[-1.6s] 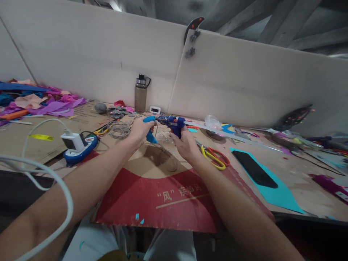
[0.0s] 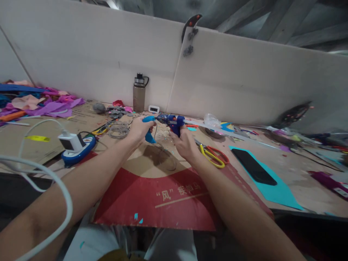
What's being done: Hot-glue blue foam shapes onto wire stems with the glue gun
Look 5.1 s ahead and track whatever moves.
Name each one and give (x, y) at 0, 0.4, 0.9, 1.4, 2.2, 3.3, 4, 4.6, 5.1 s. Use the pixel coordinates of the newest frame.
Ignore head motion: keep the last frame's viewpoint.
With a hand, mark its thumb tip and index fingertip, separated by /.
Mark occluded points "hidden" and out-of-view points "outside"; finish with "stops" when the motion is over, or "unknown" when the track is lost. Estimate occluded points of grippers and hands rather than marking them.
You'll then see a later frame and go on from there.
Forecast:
dark blue hot glue gun: (173, 122) (176, 121) (176, 120) (176, 120) (176, 120) (176, 137) stops
blue foam crescent: (148, 128) (149, 128) (149, 128) (149, 127) (149, 128) (151, 128) (152, 130) (158, 129) (160, 131)
thin wire stem: (156, 132) (156, 132) (155, 132) (156, 133) (156, 133) (157, 134) (162, 131) (171, 126) (174, 127)
left hand: (156, 124)/(153, 122) (155, 125)/(154, 123) (155, 125)/(153, 123) (156, 124)/(153, 123) (155, 125)/(153, 123) (159, 123)/(155, 122) (160, 127)/(157, 127) (167, 133)/(165, 133) (171, 131)/(169, 132)
right hand: (171, 131)/(171, 129) (171, 130)/(172, 129) (171, 130)/(172, 126) (171, 130)/(171, 127) (172, 130)/(172, 128) (179, 127)/(180, 131) (165, 129)/(162, 131) (172, 119)/(171, 121) (175, 120)/(174, 121)

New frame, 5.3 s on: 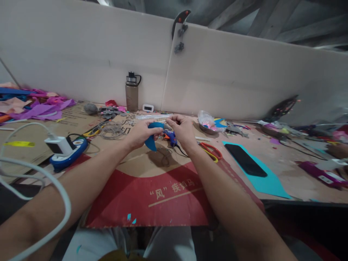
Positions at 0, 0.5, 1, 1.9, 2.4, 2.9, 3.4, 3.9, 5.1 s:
blue foam crescent: (152, 130) (151, 130) (150, 128) (155, 109) (155, 106) (160, 107) (161, 105) (162, 109) (149, 135)
thin wire stem: (166, 125) (165, 130) (164, 126) (163, 126) (163, 125) (163, 128) (165, 128) (167, 133) (166, 130)
left hand: (164, 130)/(162, 131) (162, 124)/(160, 122) (159, 122)/(157, 119) (157, 120)/(153, 123) (154, 119)/(151, 124) (158, 121)/(156, 122) (162, 121)/(160, 122) (162, 125)/(159, 127) (162, 128)/(160, 131)
right hand: (167, 120)/(168, 123) (162, 126)/(165, 128) (165, 122)/(163, 127) (167, 127)/(162, 124) (168, 124)/(165, 125) (167, 124)/(166, 124) (166, 122)/(168, 125) (165, 126)/(168, 128) (167, 125)/(166, 127)

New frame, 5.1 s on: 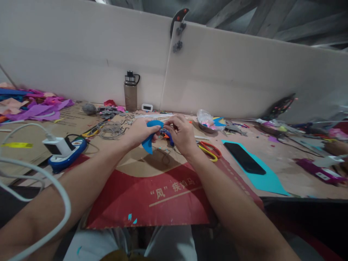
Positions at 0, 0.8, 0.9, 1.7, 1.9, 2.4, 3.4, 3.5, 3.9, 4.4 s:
blue foam crescent: (149, 135) (151, 128) (151, 128) (149, 131) (149, 130) (149, 132) (154, 127) (154, 127) (153, 128) (155, 130)
left hand: (162, 128)/(159, 130) (163, 129)/(159, 133) (164, 129)/(158, 133) (161, 125)/(160, 121) (161, 124)/(158, 123) (159, 123)/(156, 124) (160, 130)/(161, 132) (161, 131)/(161, 133) (164, 128)/(161, 130) (164, 135)/(163, 131)
right hand: (166, 125)/(165, 127) (167, 122)/(167, 127) (166, 122)/(167, 127) (164, 124)/(166, 122) (164, 124)/(164, 122) (162, 128)/(159, 126) (169, 121)/(167, 124) (169, 121)/(168, 124) (169, 120)/(170, 124) (164, 129)/(168, 134)

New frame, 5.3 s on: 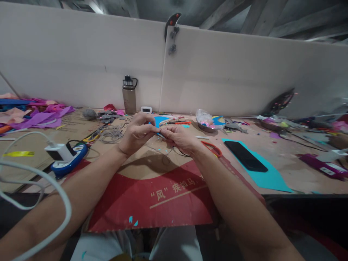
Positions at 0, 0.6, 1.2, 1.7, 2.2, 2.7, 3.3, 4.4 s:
blue foam crescent: (159, 120) (169, 113) (166, 110) (168, 111) (167, 113) (168, 113) (169, 117) (166, 122)
thin wire stem: (161, 135) (170, 146) (167, 147) (168, 148) (169, 146) (167, 147) (166, 148) (164, 151)
left hand: (158, 131)/(159, 133) (162, 127)/(161, 135) (163, 129)/(160, 136) (164, 130)/(160, 138) (164, 130)/(160, 137) (164, 130)/(161, 138) (164, 132)/(160, 139) (154, 122)/(154, 116)
right hand: (160, 129)/(170, 137) (164, 124)/(168, 131) (163, 127)/(165, 130) (165, 125)/(166, 130) (163, 126)/(165, 131) (162, 126)/(166, 133) (161, 126)/(164, 133) (163, 126)/(167, 130)

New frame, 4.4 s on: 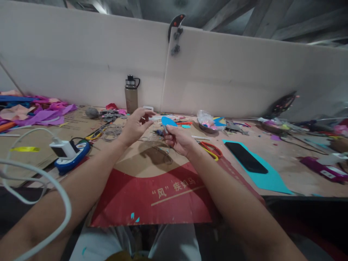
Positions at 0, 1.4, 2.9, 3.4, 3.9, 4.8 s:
dark blue hot glue gun: (162, 133) (162, 133) (162, 133) (162, 133) (162, 133) (168, 136)
blue foam crescent: (168, 122) (150, 135) (150, 139) (150, 143) (145, 133) (142, 126)
thin wire stem: (166, 150) (160, 131) (167, 126) (165, 131) (156, 140) (151, 129)
left hand: (157, 122)/(157, 115) (158, 121)/(158, 119) (164, 130)/(168, 120) (165, 136)/(170, 128) (154, 121)/(156, 117) (147, 115)/(146, 114)
right hand: (165, 126)/(169, 130) (160, 131)/(160, 136) (170, 123)/(170, 118) (171, 124)/(169, 129) (177, 117)/(179, 128) (167, 126)/(166, 135)

